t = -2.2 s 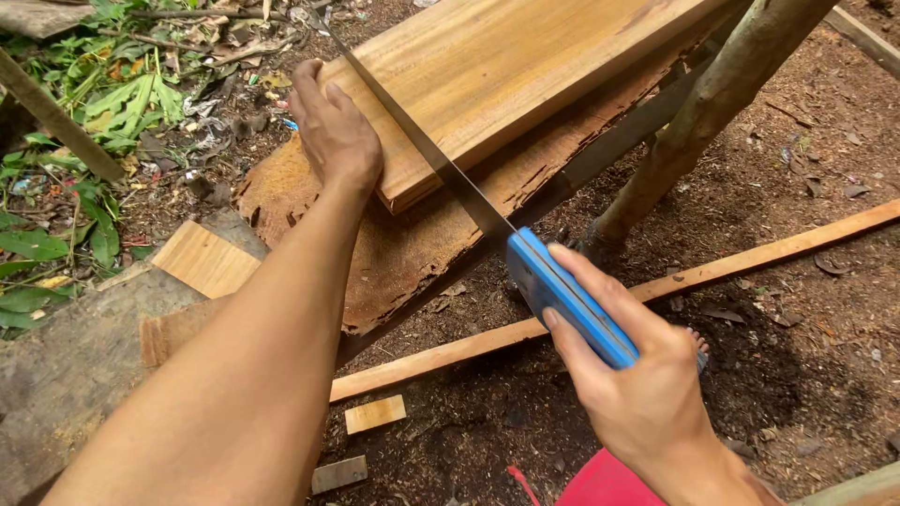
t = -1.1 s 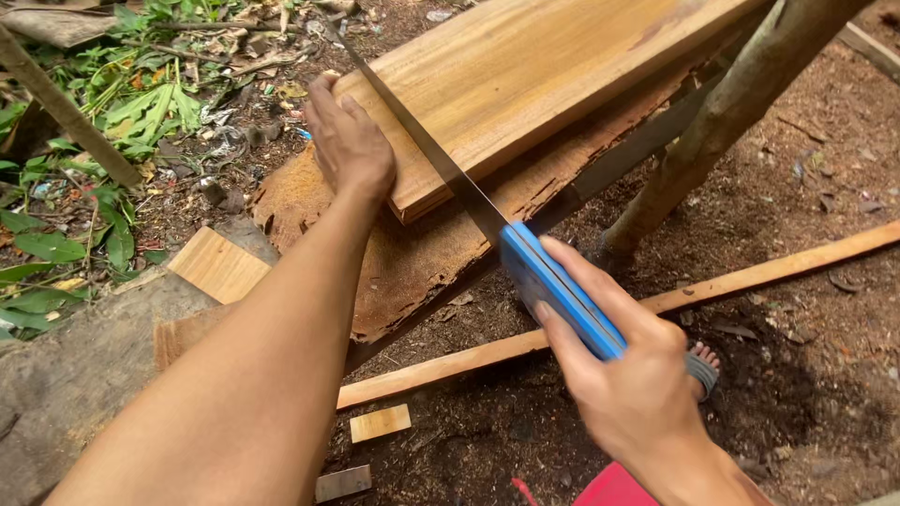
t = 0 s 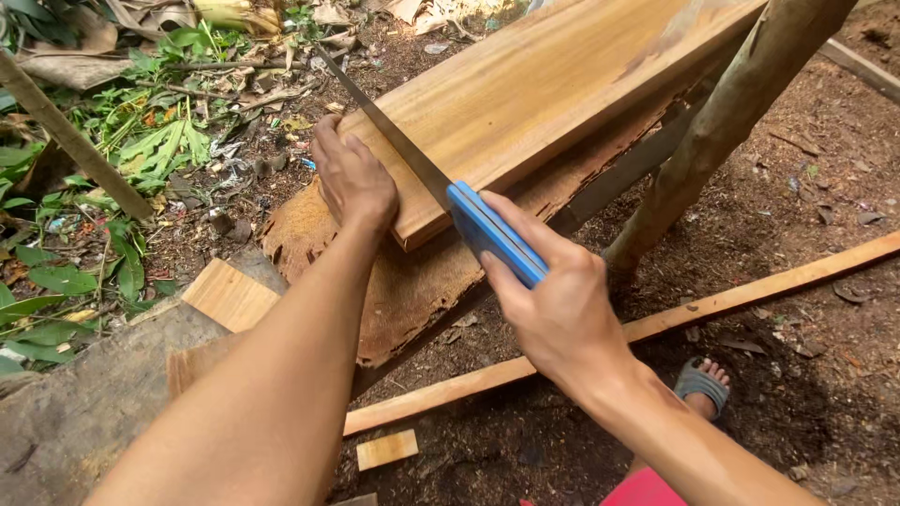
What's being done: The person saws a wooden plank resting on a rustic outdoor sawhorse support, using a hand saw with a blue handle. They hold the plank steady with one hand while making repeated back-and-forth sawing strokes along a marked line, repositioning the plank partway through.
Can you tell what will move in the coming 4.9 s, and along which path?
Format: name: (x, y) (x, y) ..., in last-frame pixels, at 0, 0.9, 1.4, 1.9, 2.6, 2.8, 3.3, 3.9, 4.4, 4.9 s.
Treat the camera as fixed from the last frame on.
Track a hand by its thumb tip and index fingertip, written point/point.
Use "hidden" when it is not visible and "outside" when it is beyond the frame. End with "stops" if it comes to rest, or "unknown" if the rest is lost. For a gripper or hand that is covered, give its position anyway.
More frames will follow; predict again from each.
hand saw with blue handle: (442, 190) (497, 257) (483, 240) (451, 197) (469, 215) (496, 252) (490, 243) (473, 222) (443, 177) (466, 213)
left hand: (347, 135)/(334, 120) (346, 136)/(337, 112) (352, 137)/(343, 115) (349, 136)/(338, 118) (350, 131)/(337, 114) (350, 132)/(339, 114) (352, 134)/(341, 117) (363, 130)/(343, 111) (412, 184)/(334, 117) (419, 185)/(338, 123)
right hand: (493, 264)/(494, 202) (547, 337)/(552, 283) (533, 319)/(536, 280) (499, 271)/(496, 270) (523, 293)/(517, 279) (547, 328)/(548, 285) (541, 324)/(541, 285) (523, 302)/(517, 277) (489, 241)/(501, 259) (512, 285)/(509, 256)

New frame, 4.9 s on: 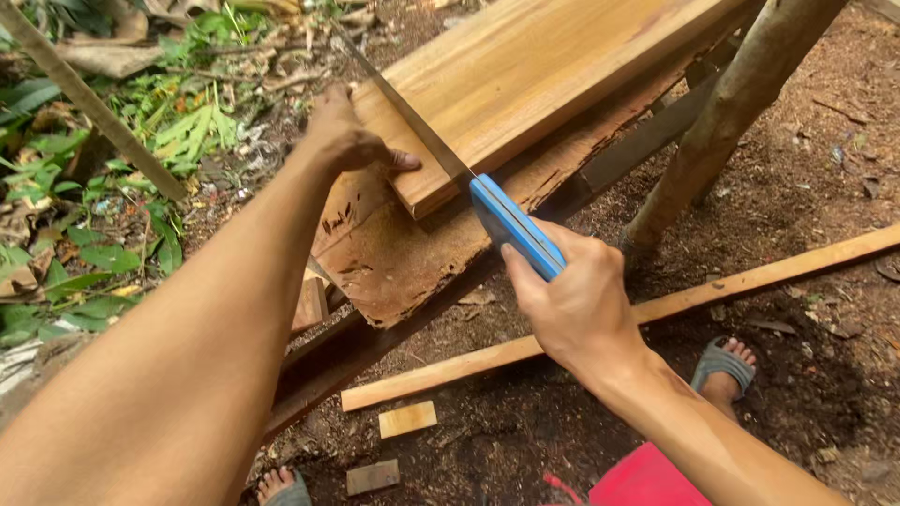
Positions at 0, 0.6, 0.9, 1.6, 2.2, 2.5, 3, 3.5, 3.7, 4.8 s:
hand saw with blue handle: (463, 177) (456, 162) (465, 178) (484, 204) (492, 214) (449, 166) (466, 177) (487, 202) (442, 151) (480, 194)
right hand: (510, 250)/(508, 222) (506, 230)/(510, 217) (516, 249)/(521, 239) (538, 277)/(539, 256) (542, 289)/(546, 254) (503, 236)/(502, 224) (514, 250)/(513, 238) (536, 275)/(542, 248) (491, 219)/(497, 224) (530, 262)/(533, 234)

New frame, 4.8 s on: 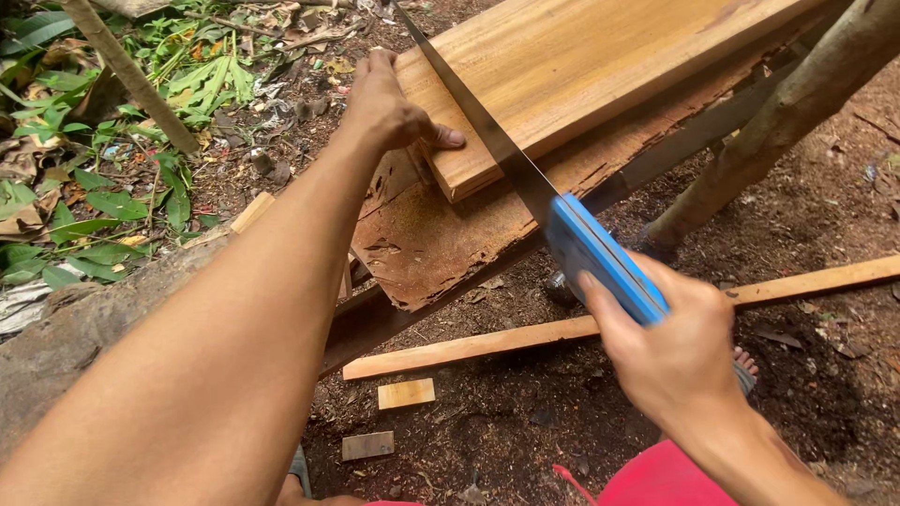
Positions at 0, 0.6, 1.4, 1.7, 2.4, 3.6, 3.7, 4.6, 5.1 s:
hand saw with blue handle: (537, 197) (540, 203) (528, 177) (523, 179) (544, 214) (520, 178) (552, 222) (514, 161) (545, 208)
right hand: (586, 275)/(589, 245) (587, 280)/(585, 250) (575, 262)/(574, 258) (575, 267)/(572, 254) (591, 296)/(595, 264) (569, 265)/(569, 256) (602, 308)/(606, 274) (562, 244)/(562, 245) (596, 299)/(594, 276)

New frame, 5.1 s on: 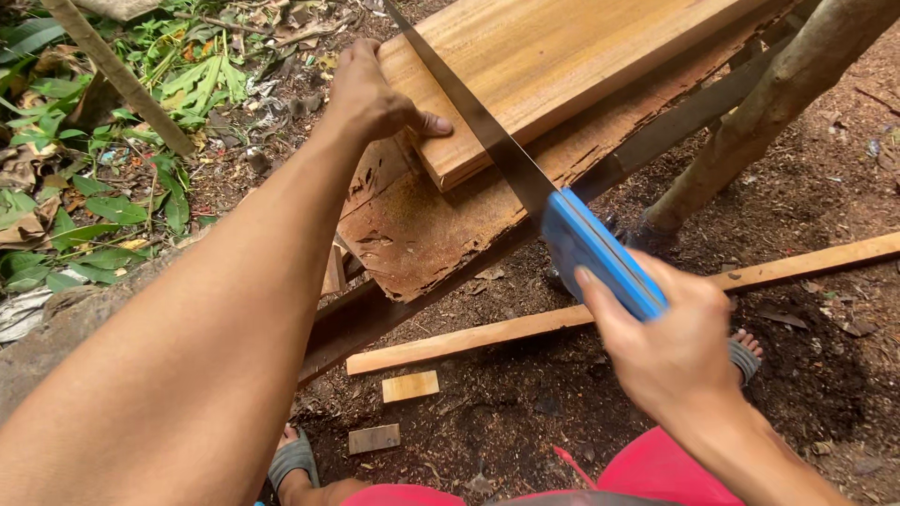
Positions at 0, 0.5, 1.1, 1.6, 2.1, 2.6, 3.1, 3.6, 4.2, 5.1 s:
hand saw with blue handle: (534, 191) (552, 210) (541, 197) (509, 166) (477, 118) (476, 130) (522, 179) (539, 206) (532, 199) (516, 170)
right hand: (589, 281)/(588, 258) (605, 296)/(609, 262) (594, 279)/(597, 250) (567, 253)/(564, 240) (529, 198)/(533, 210) (530, 200)/(538, 221) (573, 261)/(573, 251) (592, 293)/(594, 258) (585, 286)/(584, 257) (565, 255)/(562, 235)

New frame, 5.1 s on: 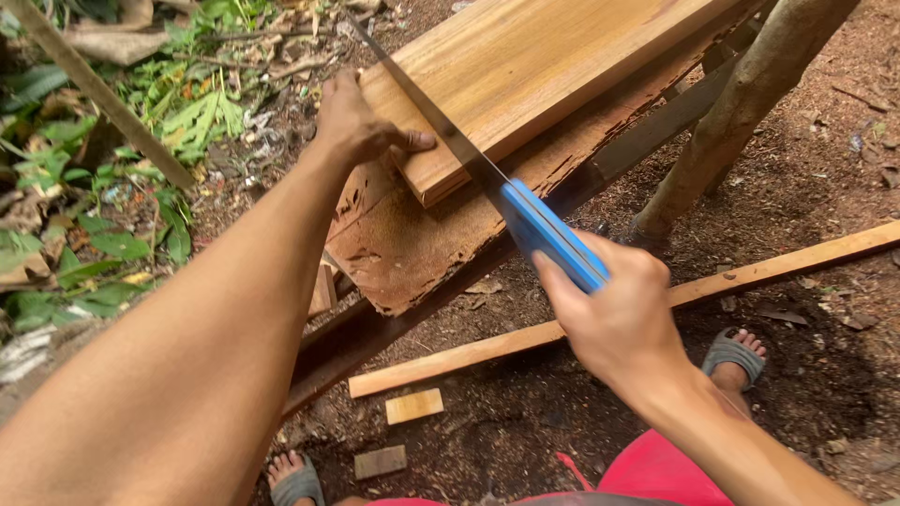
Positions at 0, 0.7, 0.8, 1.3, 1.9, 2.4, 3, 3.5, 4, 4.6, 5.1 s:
hand saw with blue handle: (492, 183) (470, 158) (459, 147) (482, 169) (505, 204) (525, 223) (519, 221) (477, 172) (466, 155) (451, 139) (497, 195)
right hand: (541, 261)/(538, 242) (526, 232)/(536, 245) (513, 222)/(519, 238) (534, 246)/(532, 239) (553, 282)/(555, 260) (577, 305)/(580, 268) (571, 302)/(572, 267) (531, 250)/(532, 246) (522, 233)/(522, 237) (503, 210)/(510, 229) (545, 270)/(543, 245)

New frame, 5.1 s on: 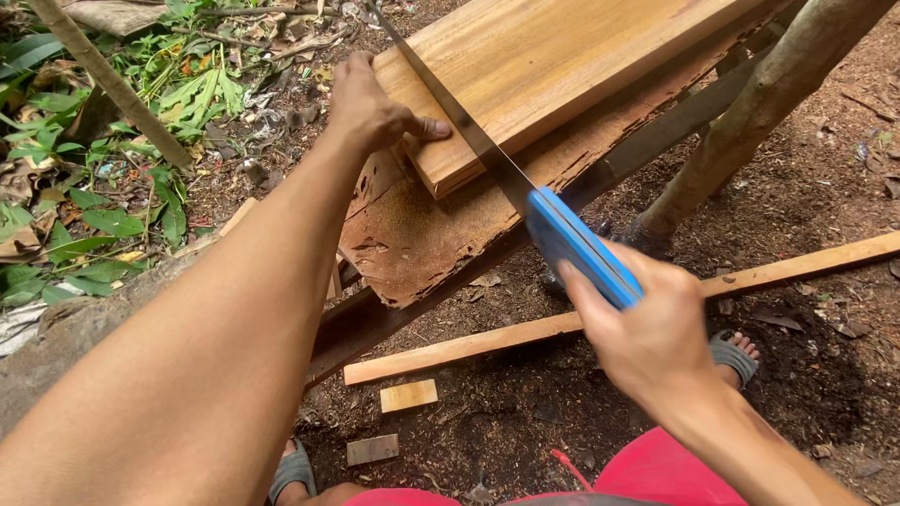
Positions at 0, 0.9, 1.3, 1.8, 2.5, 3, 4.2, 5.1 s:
hand saw with blue handle: (517, 190) (477, 144) (511, 178) (535, 216) (534, 206) (479, 112) (536, 125) (544, 144)
left hand: (447, 129)/(366, 63) (442, 127)/(358, 66) (449, 129)/(363, 59) (445, 131)/(362, 67) (445, 126)/(359, 66) (442, 124)/(362, 66) (364, 90)/(307, 73) (368, 108)/(315, 104)
right hand: (566, 269)/(564, 243) (531, 227)/(532, 236) (562, 261)/(564, 258) (588, 297)/(592, 259) (589, 288)/(588, 253) (530, 189)/(534, 165) (584, 204)/(595, 168) (590, 230)/(598, 190)

